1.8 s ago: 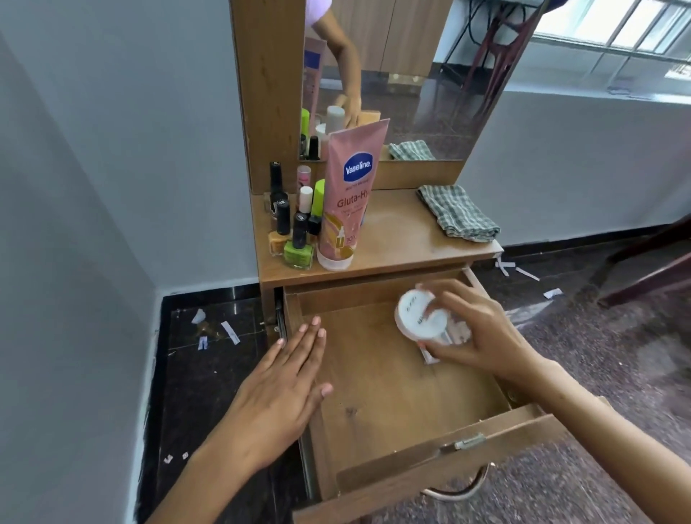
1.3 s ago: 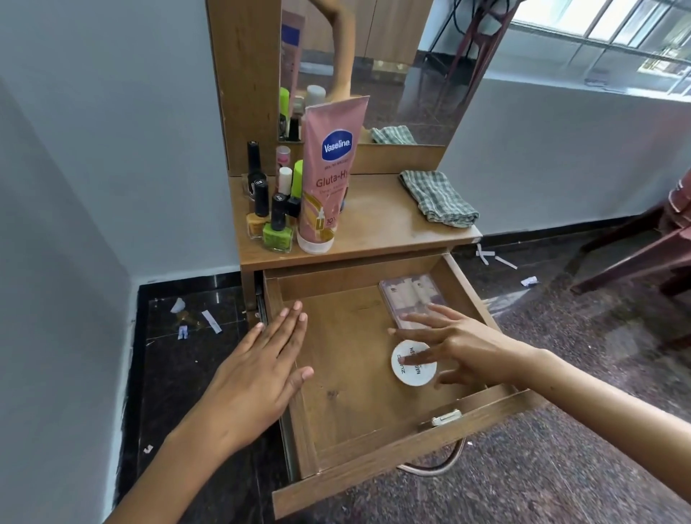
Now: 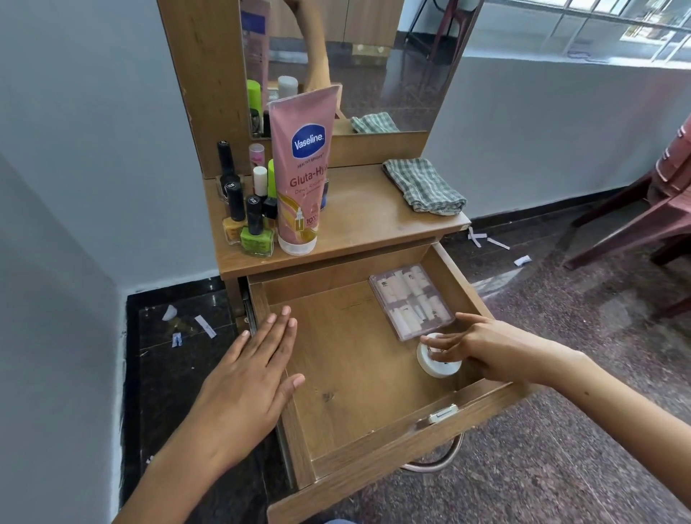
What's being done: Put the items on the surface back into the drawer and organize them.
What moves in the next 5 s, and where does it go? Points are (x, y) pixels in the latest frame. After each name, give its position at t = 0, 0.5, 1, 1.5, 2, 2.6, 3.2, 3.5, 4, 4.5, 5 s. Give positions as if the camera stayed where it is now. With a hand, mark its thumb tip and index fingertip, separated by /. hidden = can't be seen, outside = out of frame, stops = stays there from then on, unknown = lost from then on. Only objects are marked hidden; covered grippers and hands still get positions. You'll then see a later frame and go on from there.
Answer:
pink Vaseline tube: (302, 174) (302, 174) (302, 174) (298, 171) (336, 210) (365, 332) (361, 328) (359, 318) (314, 319) stops
green nail polish with black cap: (256, 232) (256, 232) (256, 232) (256, 232) (256, 232) (256, 232) (256, 232) (256, 232) (256, 232) (253, 238) (272, 253)
left hand: (301, 374)/(290, 314) (297, 380)/(291, 312) (291, 368)/(285, 297) (302, 367)/(289, 307) (295, 363)/(286, 303) (294, 362)/(284, 302) (293, 366)/(286, 303) (299, 373)/(286, 305) (294, 361)/(286, 308) (292, 369)/(285, 304) (288, 366)/(282, 303)
right hand: (469, 352)/(423, 353) (482, 344)/(428, 343) (336, 298)/(322, 279) (276, 230)/(331, 184) (330, 286)/(366, 229) (373, 360)/(386, 321) (353, 342)/(342, 300) (371, 371)/(364, 326) (304, 271)/(298, 255) (255, 220)/(243, 208) (268, 245)/(269, 226)

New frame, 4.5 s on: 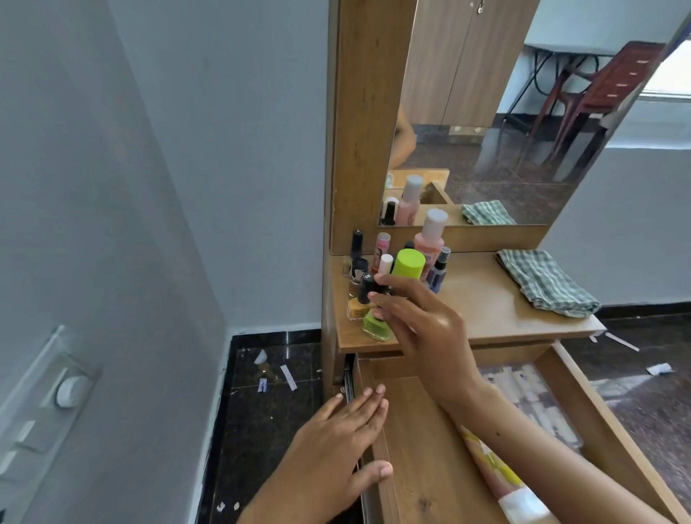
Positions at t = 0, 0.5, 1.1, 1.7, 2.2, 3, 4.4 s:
green nail polish with black cap: (377, 321) (398, 342) (385, 393) (382, 387) stops
orange nail polish with black cap: (358, 304) (358, 304) (358, 304) (358, 304) (362, 305) (406, 394) (400, 391)
brown nail polish with wide black cap: (358, 273) (358, 273) (358, 273) (358, 273) (358, 273) (358, 273) (354, 293)
left hand: (403, 468)/(397, 391) (398, 463)/(395, 389) (401, 471)/(391, 399) (405, 474)/(399, 399) (402, 463)/(398, 396) (403, 473)/(396, 405) (401, 465)/(397, 398)
right hand: (384, 307)/(375, 295) (399, 336)/(402, 318) (388, 396)/(383, 374) (409, 370)/(408, 352) (375, 310)/(366, 289) (403, 383)/(404, 371) (379, 321)/(358, 295)

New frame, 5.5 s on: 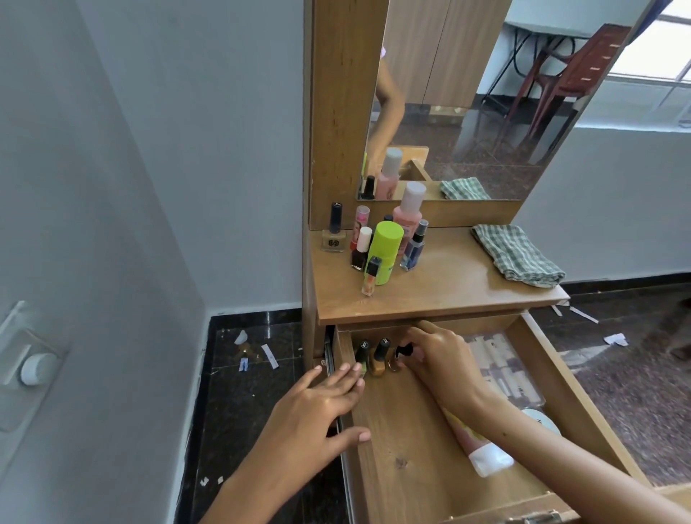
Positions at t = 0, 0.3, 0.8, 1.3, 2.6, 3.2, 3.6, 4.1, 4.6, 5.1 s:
beige nail polish with tall black cap: (334, 232) (334, 232) (325, 233) (366, 319) (413, 360) (407, 348) stops
dark nail polish with white cap: (361, 248) (361, 248) (361, 248) (361, 248) (361, 248) (361, 248) (361, 248) (343, 244) (389, 387) (375, 390)
left hand: (380, 431)/(372, 364) (381, 426)/(380, 363) (299, 403)/(323, 380) (380, 429)/(382, 368) (377, 436)/(371, 369) (382, 425)/(382, 372) (362, 396)/(373, 352) (361, 397)/(365, 381) (377, 434)/(372, 373) (379, 434)/(374, 372)
right hand: (402, 363)/(403, 350) (373, 321)/(381, 321) (331, 215)/(316, 200) (387, 300)/(382, 288) (415, 345)/(425, 343) (390, 317)/(398, 314) (366, 247)/(361, 243) (360, 232)/(348, 235) (396, 384)/(392, 384) (376, 389)/(370, 387)

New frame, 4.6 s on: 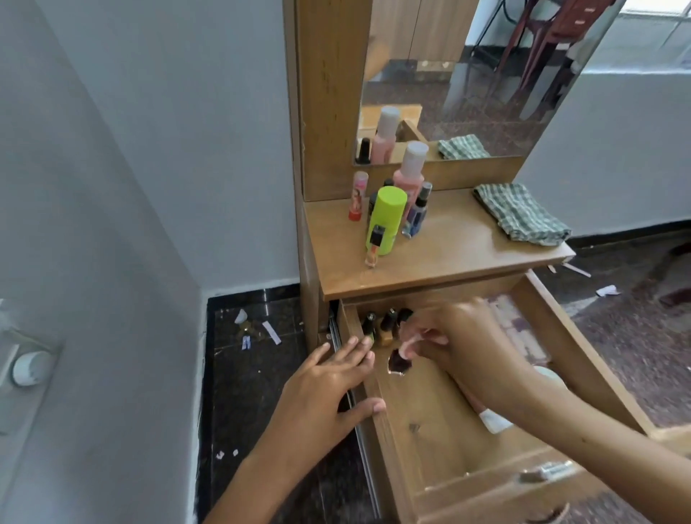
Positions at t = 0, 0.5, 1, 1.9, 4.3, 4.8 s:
dark nail polish with white cap: (403, 358) (385, 360) stops
clear nail polish with wide dark cap: hidden hidden hidden hidden (378, 173) (417, 351)
right hand: (407, 353)/(403, 354) (385, 359)/(380, 357) (375, 357)/(370, 350) (402, 325)/(400, 300) (389, 177)/(371, 152) (430, 358)/(408, 343)

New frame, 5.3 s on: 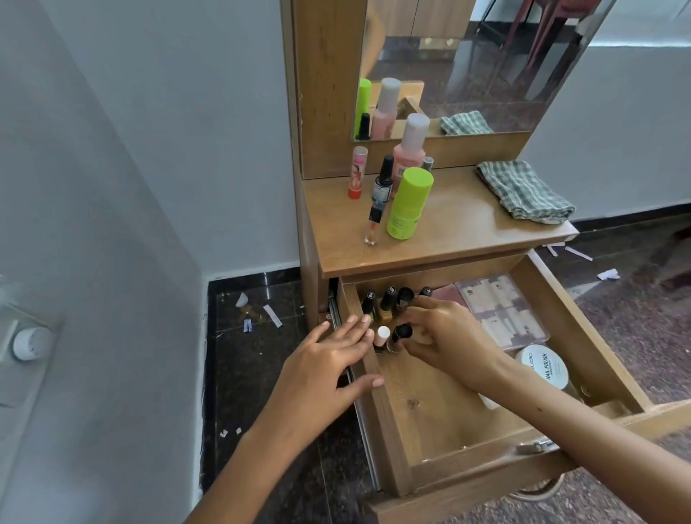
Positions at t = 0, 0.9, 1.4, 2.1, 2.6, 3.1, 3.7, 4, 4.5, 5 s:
grey nail polish with black cap: (382, 183) (382, 183) (378, 178) (377, 177) (386, 169) (436, 334) (424, 328) stops
right hand: (400, 345)/(390, 326) (390, 257)/(378, 238) (410, 150)/(391, 152) (396, 133)/(373, 119) (420, 156)/(409, 164) (458, 334)/(444, 338) (435, 333)/(421, 324) (431, 329)/(417, 321) (434, 330)/(424, 314) (380, 242)/(367, 207)

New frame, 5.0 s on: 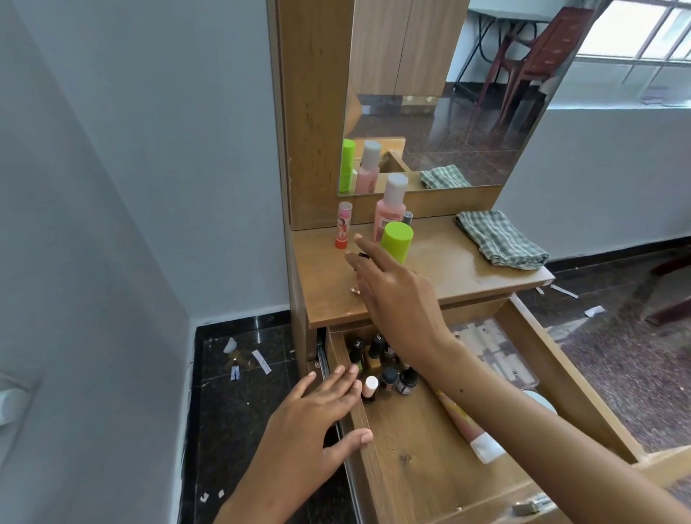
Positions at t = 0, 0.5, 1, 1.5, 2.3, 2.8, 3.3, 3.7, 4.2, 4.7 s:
slim peach lip gloss with square black cap: (360, 272) (401, 392) (385, 428) (378, 429) stops
pink lip balm with red base: (343, 225) (343, 225) (343, 225) (343, 225) (338, 260) (333, 288) (409, 408) (400, 418) stops
right hand: (366, 291)/(353, 259) (398, 391)/(394, 373) (379, 438)/(382, 416) (373, 435)/(371, 414) (344, 231)/(337, 185) (350, 288)/(326, 273) (424, 416)/(411, 404) (395, 426)/(393, 416) (398, 423)/(382, 387) (441, 339)/(428, 329)

